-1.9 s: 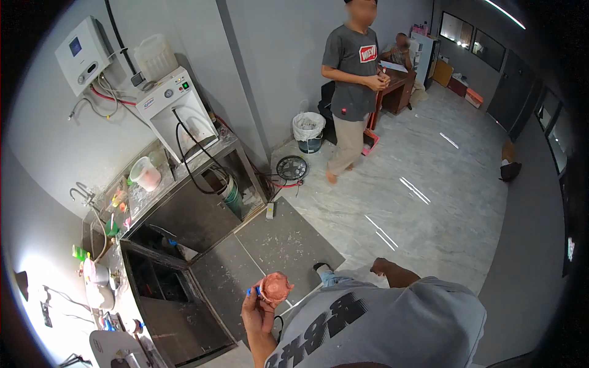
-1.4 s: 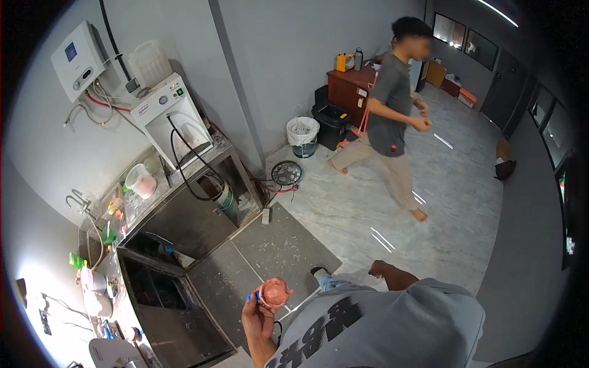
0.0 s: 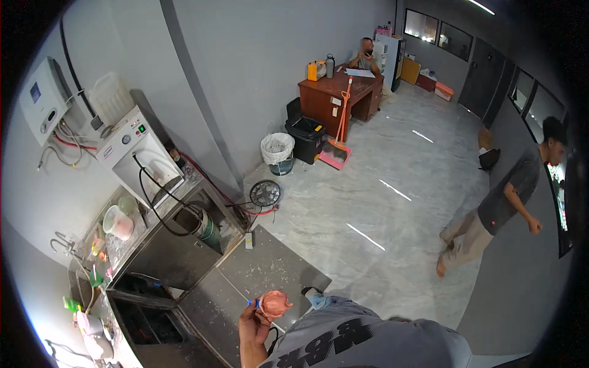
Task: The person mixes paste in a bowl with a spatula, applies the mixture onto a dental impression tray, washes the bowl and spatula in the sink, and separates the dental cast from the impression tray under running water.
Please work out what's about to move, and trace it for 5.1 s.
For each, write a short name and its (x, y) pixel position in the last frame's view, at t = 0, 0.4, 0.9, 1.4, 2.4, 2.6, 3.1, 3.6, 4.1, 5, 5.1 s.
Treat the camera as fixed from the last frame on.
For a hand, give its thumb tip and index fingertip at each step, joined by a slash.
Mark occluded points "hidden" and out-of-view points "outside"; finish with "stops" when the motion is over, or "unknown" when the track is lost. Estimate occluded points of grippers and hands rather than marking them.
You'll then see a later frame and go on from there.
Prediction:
blue impression tray with salmon-pink impression: (271, 305) (286, 269) (240, 271) (150, 323) (135, 356) (135, 354) (135, 355) (129, 354) stops
bright pink tub lid: (83, 322) (83, 322) (83, 322) (83, 322) (83, 322) (83, 322) (83, 322) (87, 327) (79, 320) (95, 350) (95, 350)
left hand: (251, 298)/(263, 295) (263, 265)/(274, 264) (242, 275)/(252, 269) (169, 335)/(170, 326) (158, 359)/(159, 360) (159, 359)/(161, 360) (163, 360)/(165, 360) (158, 359)/(159, 359) outside/(162, 367) outside/(124, 367) (108, 336)/(110, 337)
right hand: (372, 318)/(369, 313) (377, 303)/(377, 305) (362, 273)/(364, 273) (278, 222)/(280, 222) (129, 306)/(131, 307) (119, 312)/(122, 314) (98, 312)/(99, 316) (93, 322)/(80, 324) (82, 316)/(76, 317) (83, 288)/(81, 286) (83, 286)/(82, 283)

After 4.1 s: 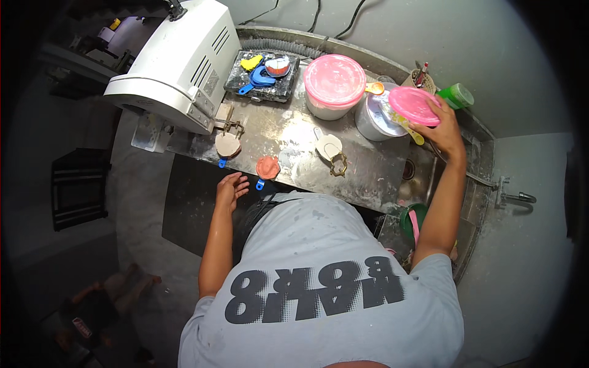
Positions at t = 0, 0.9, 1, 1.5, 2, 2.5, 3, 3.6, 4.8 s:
bright pink tub lid: (415, 106) (338, 82) stops
lime-green measuring scoop: (410, 131) (410, 131) (410, 131) (398, 115) (390, 108) (399, 114) (404, 147) (386, 160) (393, 117)
green rubber mixing bowl: (412, 222) (412, 222) (412, 222) (403, 217) (377, 167) (374, 160) (376, 158) (375, 161) (390, 169)
pink mixing spatula: (414, 225) (414, 225) (414, 225) (406, 228) (379, 184) (377, 177) (380, 173) (385, 180) (389, 188)
left hand: (237, 172)/(241, 170) (238, 146)/(243, 148) (322, 161)/(322, 159) (400, 209)/(403, 197) (373, 151)/(371, 152) (367, 138)/(371, 144) (365, 130)/(372, 140) (365, 134)/(368, 145) (379, 138)/(385, 154)
right hand: (413, 125)/(430, 97) (436, 190)/(447, 183) (439, 194)/(448, 189) (403, 121)/(407, 113) (401, 110)/(400, 110) (408, 112)/(406, 115) (420, 144)/(417, 144) (402, 162)/(404, 162) (495, 189)/(504, 198)

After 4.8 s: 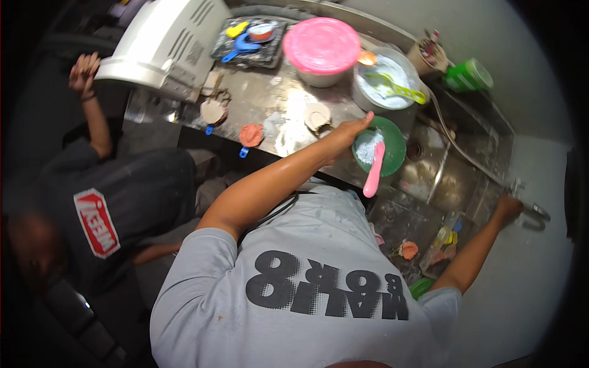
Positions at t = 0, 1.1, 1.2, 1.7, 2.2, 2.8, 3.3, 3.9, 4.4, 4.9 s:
green rubber mixing bowl: (379, 146) (491, 192) (495, 198) (480, 190) (464, 187) (449, 186) (412, 175) (385, 171) (399, 190) (397, 238)
pink mixing spatula: (375, 169) (485, 201) (486, 206) (470, 193) (459, 188) (439, 181) (417, 174) (389, 192) (395, 210) (388, 247)
left hand: (368, 110)/(379, 128) (492, 171)/(483, 181) (496, 178)/(487, 186) (479, 169)/(471, 177) (461, 162)/(453, 171) (444, 153)/(439, 167) (405, 135)/(404, 150) (373, 130)/(383, 142) (391, 142)/(396, 157) (406, 202)/(405, 214)
right hand: (506, 186)/(515, 199) (474, 202)/(478, 202) (479, 207)/(484, 207) (468, 201)/(468, 201) (450, 196)/(451, 196) (435, 185)/(436, 185) (410, 173)/(413, 171) (453, 176)/(453, 179) (505, 194)/(500, 188) (380, 230)/(385, 233)

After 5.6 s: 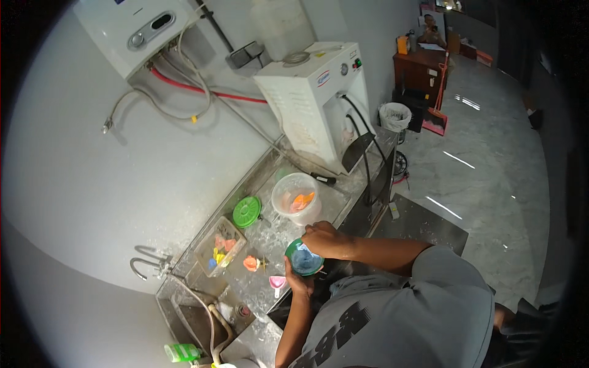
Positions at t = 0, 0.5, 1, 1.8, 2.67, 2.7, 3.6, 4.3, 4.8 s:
green rubber mixing bowl: (305, 257) (308, 259) (300, 258) (284, 261) (249, 297) (249, 301) (252, 354) (246, 356) (240, 349)
pink mixing spatula: (305, 248) (308, 250) hidden hidden hidden hidden (246, 348) (252, 353) (236, 347)
left hand: (283, 256)/(297, 246) (287, 258)/(301, 247) (286, 260)/(297, 249) (270, 265)/(281, 254) (236, 304)/(242, 293) (236, 308)/(242, 297) (248, 367)/(249, 363) outside/(244, 367) (234, 359)/(237, 360)
right hand: (310, 244)/(310, 241) (309, 239)/(309, 237) (310, 257)/(306, 252) (297, 264)/(295, 261) (258, 293)/(257, 290) (256, 297)/(256, 293) (245, 349)/(243, 342) (248, 354)/(246, 346) (235, 347)/(234, 342)

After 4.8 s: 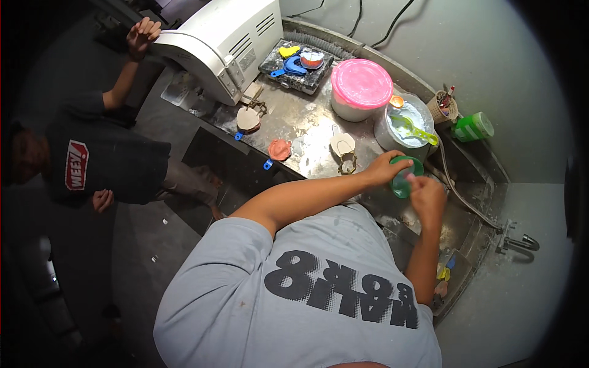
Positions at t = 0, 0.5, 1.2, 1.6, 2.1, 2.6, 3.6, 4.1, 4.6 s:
green rubber mixing bowl: (405, 176) (400, 187) (383, 183) (385, 178) (386, 166) (385, 180) (383, 159) (362, 147) (352, 143)
pink mixing spatula: (410, 178) (406, 188) (395, 182) (392, 181) (380, 179) (381, 189) (390, 161) (373, 158) (361, 157)
left hand: (409, 160)/(406, 154) (403, 172)/(401, 165) (386, 169)/(383, 159) (385, 175)/(377, 152) (386, 155)/(385, 142) (382, 162)/(382, 156) (376, 140)/(381, 137) (355, 136)/(360, 130) (345, 130)/(348, 124)
right hand: (411, 179)/(414, 184) (403, 188)/(406, 197) (393, 181)/(396, 187) (397, 182)/(399, 193) (389, 178)/(391, 186) (387, 184)/(394, 193) (390, 161)/(396, 172) (370, 159)/(376, 170) (365, 157)/(373, 166)

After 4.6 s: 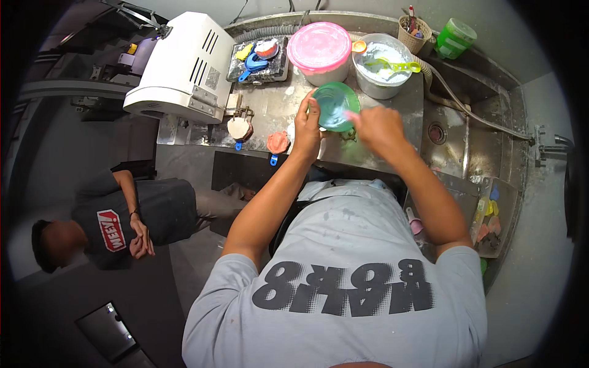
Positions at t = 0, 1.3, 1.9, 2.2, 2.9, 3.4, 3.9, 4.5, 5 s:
green rubber mixing bowl: (335, 107) (339, 107) (339, 119) (358, 137) (427, 171) (422, 165) (428, 177) (427, 177) (426, 191)
pink mixing spatula: (351, 116) (355, 92) (337, 134) (361, 133) (433, 178) (426, 174) (433, 183) (436, 181) (433, 196)
left hand: (318, 98)/(324, 91) (316, 94)/(322, 87) (310, 105)/(323, 104) (337, 111)/(350, 116) (421, 142)/(416, 152) (420, 142)/(413, 150) (421, 149)/(414, 157) (421, 156)/(416, 162) (423, 170)/(414, 176)
right hand: (353, 115)/(368, 120) (350, 107)/(364, 108) (341, 129)/(356, 132) (364, 132)/(380, 134) (436, 172)/(437, 173) (431, 172)/(434, 176) (437, 174)/(438, 178) (438, 174)/(440, 179) (436, 181)/(441, 187)

